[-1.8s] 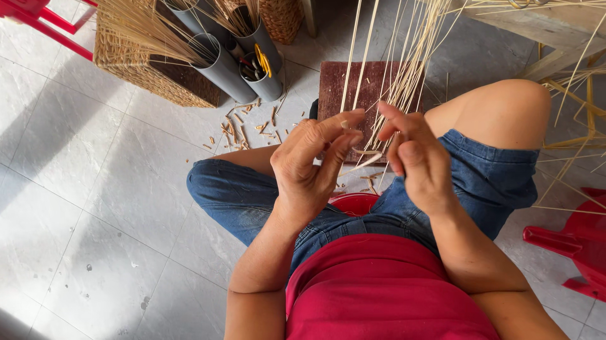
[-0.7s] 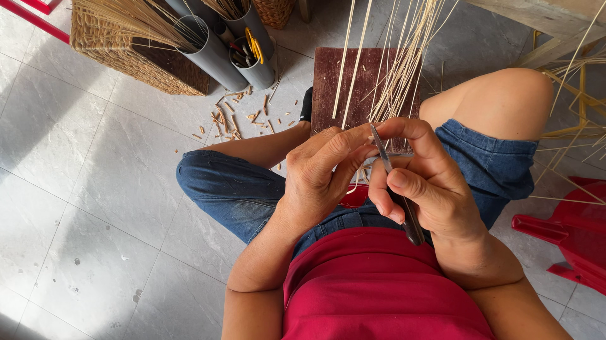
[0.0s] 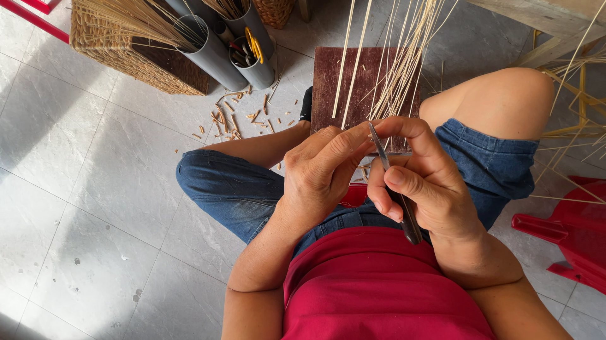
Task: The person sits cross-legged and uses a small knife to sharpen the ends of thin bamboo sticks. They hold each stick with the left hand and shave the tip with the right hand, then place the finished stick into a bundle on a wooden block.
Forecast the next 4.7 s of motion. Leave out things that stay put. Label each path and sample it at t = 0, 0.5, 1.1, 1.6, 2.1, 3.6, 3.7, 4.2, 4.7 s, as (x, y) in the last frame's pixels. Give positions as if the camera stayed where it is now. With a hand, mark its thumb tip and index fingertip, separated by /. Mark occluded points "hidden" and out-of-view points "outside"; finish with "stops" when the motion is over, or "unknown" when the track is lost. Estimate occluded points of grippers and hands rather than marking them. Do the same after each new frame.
small black-handled knife: (396, 185) (395, 184) (397, 181) (385, 178) (386, 184) (357, 169) (360, 163) (357, 173) (387, 164)
thin bamboo stick: (369, 139) (372, 136) (374, 138) (364, 133) (364, 124) (334, 110) (342, 102) (335, 102) (311, 103)
left hand: (370, 148)/(372, 121) (362, 147)/(374, 121) (374, 150)/(373, 129) (360, 138)/(360, 126) (368, 121)/(358, 114) (322, 32)/(317, 38) (338, 75)/(332, 61) (334, 74)/(335, 75) (288, 65)/(293, 63)
right hand: (394, 169)/(376, 130) (398, 165)/(380, 132) (397, 160)/(381, 127) (378, 155)/(363, 128) (361, 151)/(349, 128) (338, 148)/(334, 139) (343, 142)/(339, 135) (338, 155)/(333, 149) (370, 123)/(366, 122)

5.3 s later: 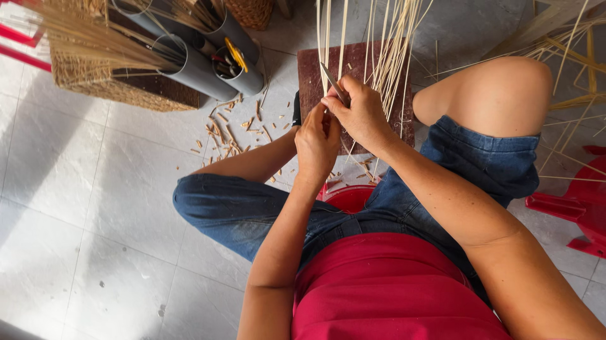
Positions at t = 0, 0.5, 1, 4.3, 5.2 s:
small black-handled knife: (342, 95) (353, 107) (417, 70) (450, 37) (419, 36)
thin bamboo stick: (324, 94) (326, 105) (306, 79) hidden hidden
thin split bamboo strip: hidden (320, 94) (405, 59) hidden hidden
left hand: (334, 115)/(327, 104) (337, 126)/(340, 117) (338, 129)/(335, 112) (355, 145)/(362, 139) (352, 164)/(363, 169)
right hand: (324, 100)/(335, 98) (338, 107)/(343, 109) (413, 28)/(411, 33) outside outside

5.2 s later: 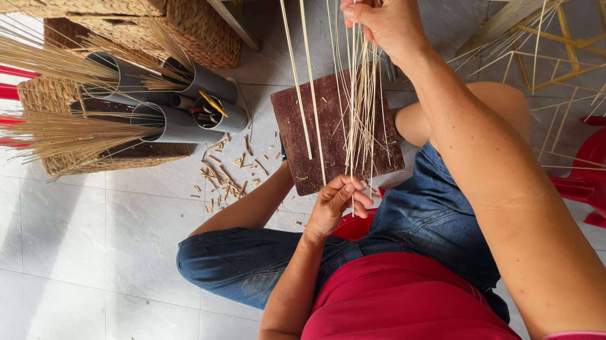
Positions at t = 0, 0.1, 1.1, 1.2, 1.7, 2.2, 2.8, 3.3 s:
small black-handled knife: (387, 52) (390, 50) (367, 105) (364, 113) (388, 140) (394, 142) stops
thin bamboo stick: (354, 104) (355, 107) (303, 134) (320, 136) (353, 129) (358, 131) (356, 133) (355, 136)
left hand: (348, 184)/(361, 187) (347, 190)/(358, 194) (277, 85)/(261, 53) (299, 94)/(286, 65) (353, 104)/(348, 83) (362, 107)/(356, 80) (360, 103)/(355, 91) (359, 105)/(355, 87)
right hand: (347, 3)/(348, 11) outside/(352, 3) (337, 111)/(315, 94) (353, 90)/(320, 66) (389, 108)/(357, 75) (396, 114)/(367, 83) (393, 112)/(364, 84) (391, 116)/(363, 91)

